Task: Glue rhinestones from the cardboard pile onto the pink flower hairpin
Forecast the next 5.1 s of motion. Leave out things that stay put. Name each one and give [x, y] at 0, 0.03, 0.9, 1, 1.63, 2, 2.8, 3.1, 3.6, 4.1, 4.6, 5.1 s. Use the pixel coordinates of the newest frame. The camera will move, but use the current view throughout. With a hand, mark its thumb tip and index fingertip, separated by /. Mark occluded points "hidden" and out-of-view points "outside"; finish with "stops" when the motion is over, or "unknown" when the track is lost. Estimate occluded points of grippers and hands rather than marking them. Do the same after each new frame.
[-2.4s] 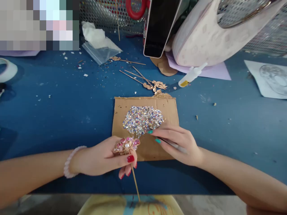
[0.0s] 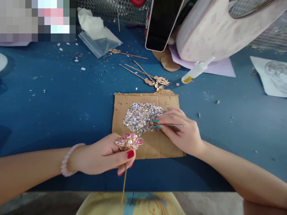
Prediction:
pink flower hairpin: [130, 144] [130, 144] [131, 146] [130, 147] [131, 148] [131, 149] [131, 150] [131, 149] [131, 148] stops
metal tweezers: [168, 125] [168, 125] [167, 126] [166, 125] [167, 124] [168, 126] [168, 128] [167, 128] [170, 120] [171, 115] [169, 118] [173, 112]
left hand: [135, 152]/[126, 171] [135, 152]/[126, 171] [138, 157]/[124, 172] [138, 157]/[124, 173] [137, 158]/[126, 173] [136, 157]/[125, 172] [135, 159]/[125, 173] [136, 158]/[126, 173] [137, 158]/[125, 172] [137, 157]/[125, 171] [136, 155]/[127, 170] [139, 156]/[126, 170]
right hand: [160, 122]/[157, 125] [160, 122]/[157, 125] [160, 123]/[154, 127] [159, 122]/[154, 125] [159, 121]/[155, 124] [159, 122]/[156, 126] [161, 125]/[157, 129] [160, 127]/[156, 130] [166, 119]/[158, 119] [166, 116]/[164, 116] [165, 118]/[164, 119] [170, 112]/[170, 112]

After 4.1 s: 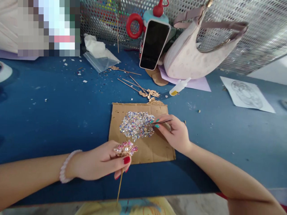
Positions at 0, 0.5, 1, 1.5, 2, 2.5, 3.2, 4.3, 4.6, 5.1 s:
metal tweezers: [161, 122] [160, 125] [163, 120] [163, 121] [167, 119] [166, 119] [166, 120] [163, 119] stops
right hand: [157, 124]/[156, 123] [156, 125]/[156, 126] [161, 120]/[160, 120] [160, 122]/[159, 122] [164, 119]/[163, 119] [163, 120]/[162, 119] [162, 120]/[161, 121] [160, 118]/[157, 120] stops

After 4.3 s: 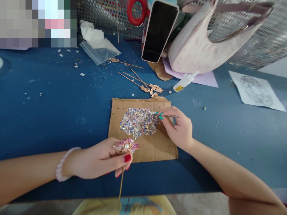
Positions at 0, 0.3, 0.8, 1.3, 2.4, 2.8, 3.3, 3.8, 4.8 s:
pink flower hairpin: [126, 148] [126, 148] [127, 147] [126, 148] [127, 148] [127, 148] [125, 143] [126, 138] [124, 133]
metal tweezers: [166, 116] [167, 116] [167, 115] [165, 115] [166, 115] [168, 116] [164, 132] [165, 134] [166, 131]
left hand: [134, 155]/[123, 172] [132, 156]/[122, 173] [133, 157]/[124, 174] [134, 157]/[123, 173] [132, 157]/[122, 174] [131, 158]/[122, 175] [132, 150]/[122, 169] [131, 146]/[118, 167] [126, 141]/[111, 167]
right hand: [163, 115]/[160, 117] [163, 114]/[161, 116] [162, 114]/[161, 116] [162, 115]/[160, 115] [162, 115]/[161, 116] [162, 115]/[161, 116] [159, 130]/[158, 133] [159, 132]/[158, 136] [161, 130]/[160, 134]

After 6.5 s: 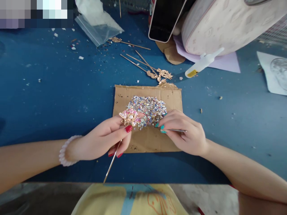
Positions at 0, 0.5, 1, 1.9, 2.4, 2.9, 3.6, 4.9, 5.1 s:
pink flower hairpin: [130, 119] [133, 123] [135, 135] [131, 153] [130, 154] [131, 154] [132, 155] [135, 144] [135, 142]
metal tweezers: [171, 130] [176, 124] [190, 142] [164, 158] [163, 158] [164, 158] [164, 158] [166, 95] [167, 95]
left hand: [134, 126]/[119, 154] [136, 139]/[126, 146] [137, 147]/[148, 138] [118, 163]/[119, 163] [119, 165]/[111, 163] [119, 163]/[123, 168] [118, 163]/[125, 170] [132, 151]/[149, 150] [132, 148]/[148, 147]
right hand: [163, 127]/[163, 131] [168, 123]/[169, 126] [186, 139]/[183, 150] [154, 151]/[156, 168] [153, 151]/[155, 167] [157, 150]/[157, 163] [157, 152]/[157, 164] [163, 97]/[162, 95] [163, 98]/[159, 96]

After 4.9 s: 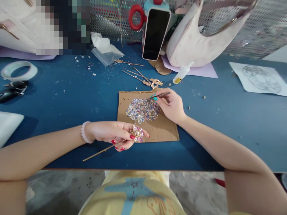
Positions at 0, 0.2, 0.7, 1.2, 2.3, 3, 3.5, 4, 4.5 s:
pink flower hairpin: [136, 134] [136, 133] [136, 133] [137, 129] [129, 114] [126, 108] stops
metal tweezers: [158, 96] [159, 97] [159, 97] [158, 97] [157, 100] [160, 104] stops
left hand: [134, 140]/[148, 139] [134, 138]/[147, 137] [134, 137]/[149, 135] [136, 134]/[148, 130] [128, 119]/[139, 113] [126, 112]/[135, 107] [124, 112]/[133, 105] stops
right hand: [156, 98]/[155, 96] [155, 99]/[153, 98] [158, 97]/[154, 97] [157, 98]/[152, 97] [155, 101]/[151, 102] [157, 104]/[153, 106] stops

